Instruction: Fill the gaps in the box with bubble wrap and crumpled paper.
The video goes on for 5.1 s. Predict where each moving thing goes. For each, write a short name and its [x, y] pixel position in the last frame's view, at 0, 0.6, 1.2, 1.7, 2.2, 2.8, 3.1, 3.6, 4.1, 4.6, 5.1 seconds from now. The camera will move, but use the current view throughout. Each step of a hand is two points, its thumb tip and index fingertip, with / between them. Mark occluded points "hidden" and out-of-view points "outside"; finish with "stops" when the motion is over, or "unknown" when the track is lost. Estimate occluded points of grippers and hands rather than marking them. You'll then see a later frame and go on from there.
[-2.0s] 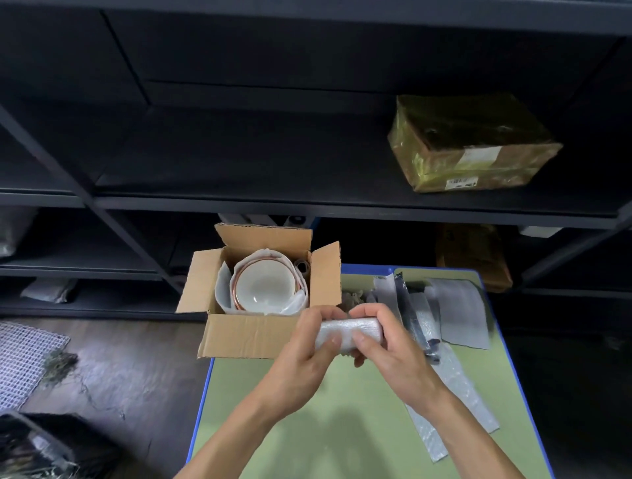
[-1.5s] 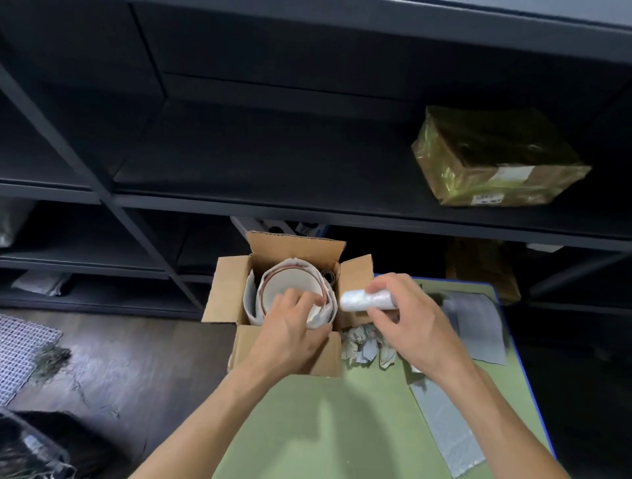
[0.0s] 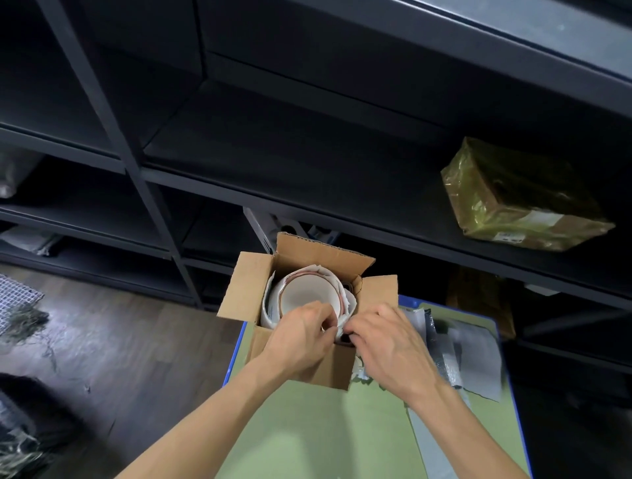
small foil bubble wrap sheet: [445, 356] [445, 356] [445, 356] [445, 356] [445, 356] [445, 356] [445, 356] [457, 370] [486, 390] [476, 399] [452, 421]
left hand: [333, 326]/[331, 330] [333, 326]/[329, 331] [348, 332]/[339, 334] [359, 345]/[346, 366] [360, 349]/[345, 364] [430, 406]/[422, 408] [427, 414]/[423, 398] [425, 398]/[427, 377] [463, 402]/[452, 368] [471, 403]/[471, 369] [442, 404]/[440, 395]
right hand: [355, 337]/[348, 340] [361, 345]/[356, 347] [376, 364]/[364, 350] [395, 372]/[382, 360] [388, 367]/[377, 355] [450, 407]/[438, 392] [480, 390]/[475, 376] [470, 382]/[469, 363] [509, 411]/[502, 384] [475, 411]/[484, 381] [460, 412]/[464, 402]

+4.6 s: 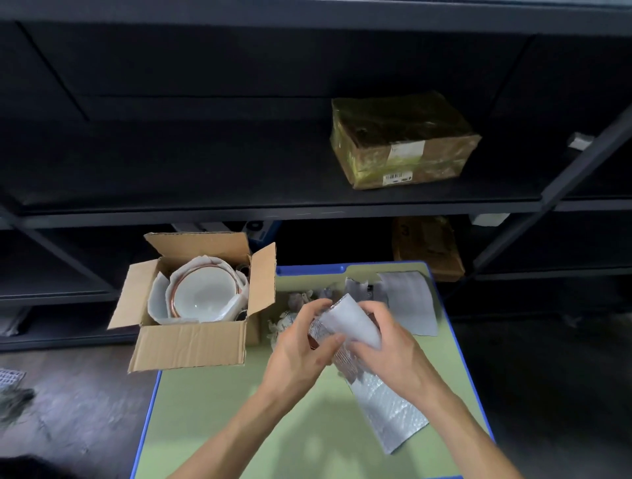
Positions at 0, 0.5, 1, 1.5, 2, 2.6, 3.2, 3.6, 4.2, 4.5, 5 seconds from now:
small foil bubble wrap sheet: [348, 331] [324, 356] [287, 343] [243, 328] [216, 321] [220, 325] [244, 279] [242, 285] [233, 286] [239, 288] [243, 293]
left hand: [343, 336]/[336, 304] [310, 344]/[311, 337] [282, 325]/[281, 318] [228, 321]/[229, 308] [204, 322]/[202, 308] [207, 326]/[204, 322] [233, 295]/[234, 282] [225, 286]/[228, 274] [221, 298]/[220, 274] [223, 285]/[222, 270] [224, 288]/[225, 268]
right hand: [347, 342]/[351, 312] [330, 347]/[329, 336] [304, 340]/[281, 321] [247, 328]/[237, 307] [199, 329]/[213, 312] [215, 331]/[205, 316] [245, 277]/[236, 259] [241, 276]/[234, 269] [228, 281]/[229, 272] [238, 280]/[236, 282] [244, 292]/[239, 291]

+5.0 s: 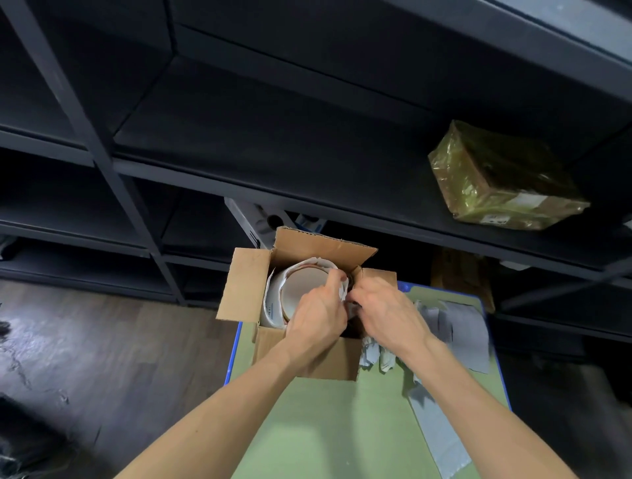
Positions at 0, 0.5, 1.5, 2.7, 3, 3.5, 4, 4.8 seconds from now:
long foil bubble wrap sheet: [430, 319] [430, 319] [430, 319] [430, 319] [430, 319] [430, 319] [431, 347] [445, 363]
left hand: [343, 298]/[344, 277] [336, 301]/[345, 279] [338, 303]/[347, 282] [344, 291]/[351, 288] [359, 300]/[356, 310] [419, 379]/[414, 387] [428, 393]/[422, 386] [438, 366]/[448, 354]
right hand: [362, 307]/[352, 304] [369, 326]/[362, 319] [368, 316]/[361, 307] [377, 339]/[373, 326] [404, 351]/[399, 344] [440, 384]/[435, 371] [439, 373]/[445, 382] [466, 381]/[469, 380]

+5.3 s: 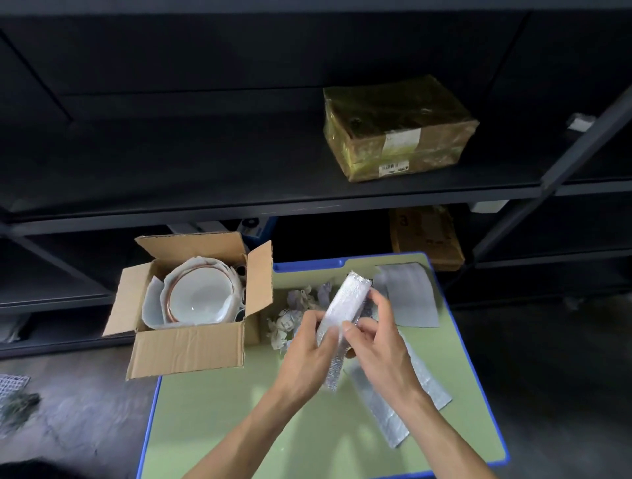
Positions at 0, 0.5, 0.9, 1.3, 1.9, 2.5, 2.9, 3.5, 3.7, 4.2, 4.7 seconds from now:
long foil bubble wrap sheet: [341, 324] [340, 335] [335, 353] [331, 353] [316, 331] [230, 311] [179, 307] [195, 303] [194, 293] [157, 272] [157, 274]
left hand: [336, 323]/[336, 325] [327, 332]/[334, 329] [321, 336]/[326, 331] [315, 338]/[322, 330] [310, 322]/[302, 296] [221, 309]/[206, 287] [146, 308]/[141, 299] [160, 301]/[150, 304] [157, 289]/[163, 287] [148, 311]/[161, 277] [146, 306]/[158, 278]
right hand: [346, 324]/[363, 288] [343, 333]/[343, 327] [338, 329]/[333, 330] [326, 343]/[322, 317] [315, 346]/[300, 322] [233, 317]/[227, 298] [186, 311]/[177, 295] [198, 312]/[194, 291] [200, 303]/[192, 283] [172, 262]/[151, 265] [175, 271]/[155, 264]

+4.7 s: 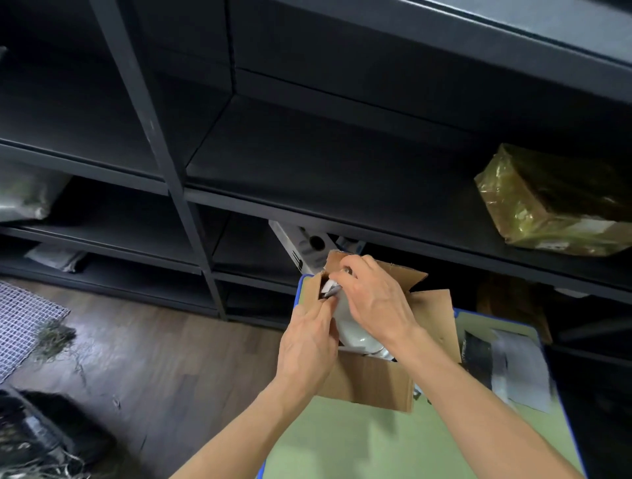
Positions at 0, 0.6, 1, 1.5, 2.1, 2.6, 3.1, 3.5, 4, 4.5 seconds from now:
wide foil bubble wrap sheet: [484, 361] [484, 361] [484, 361] [484, 361] [484, 361] [484, 361] [484, 361] [484, 361] [481, 376] [506, 437]
left hand: [324, 321]/[338, 294] [323, 319]/[335, 311] [332, 336]/[338, 321] [332, 334]/[337, 315] [329, 320]/[337, 302] [342, 337]/[344, 338] [474, 395]/[473, 403] [487, 427]/[482, 419] [473, 412]/[468, 398] [522, 403]/[510, 370]
right hand: [355, 293]/[337, 280] [354, 310]/[339, 293] [344, 308]/[329, 291] [341, 300]/[324, 275] [377, 303]/[355, 284] [399, 338]/[381, 326] [482, 385]/[473, 385] [523, 419]/[518, 407] [512, 402]/[513, 395] [540, 438]/[521, 423]

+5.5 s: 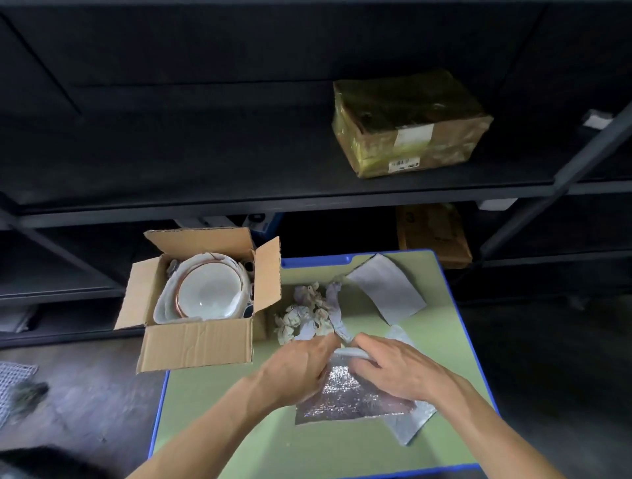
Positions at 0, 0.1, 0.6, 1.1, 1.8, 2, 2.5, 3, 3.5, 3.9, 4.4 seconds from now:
wide foil bubble wrap sheet: [348, 387] [349, 387] [363, 371] [357, 377] [333, 360] [333, 359] [299, 358] [227, 320] [181, 315] [189, 311] [205, 312]
left hand: [326, 354]/[333, 348] [326, 353]/[333, 349] [353, 341]/[346, 336] [347, 368]/[338, 355] [339, 365]/[318, 353] [322, 366]/[319, 349] [298, 355]/[289, 371] [209, 312]/[227, 302] [164, 324]/[159, 319] [146, 317]/[153, 297] [160, 312]/[178, 307]
right hand: [354, 358]/[365, 362] [347, 354]/[365, 362] [370, 351]/[377, 350] [362, 361]/[368, 351] [340, 366]/[344, 350] [340, 362]/[334, 345] [291, 352]/[299, 344] [202, 333]/[209, 297] [180, 319]/[165, 297] [178, 310]/[178, 293] [197, 313]/[202, 300]

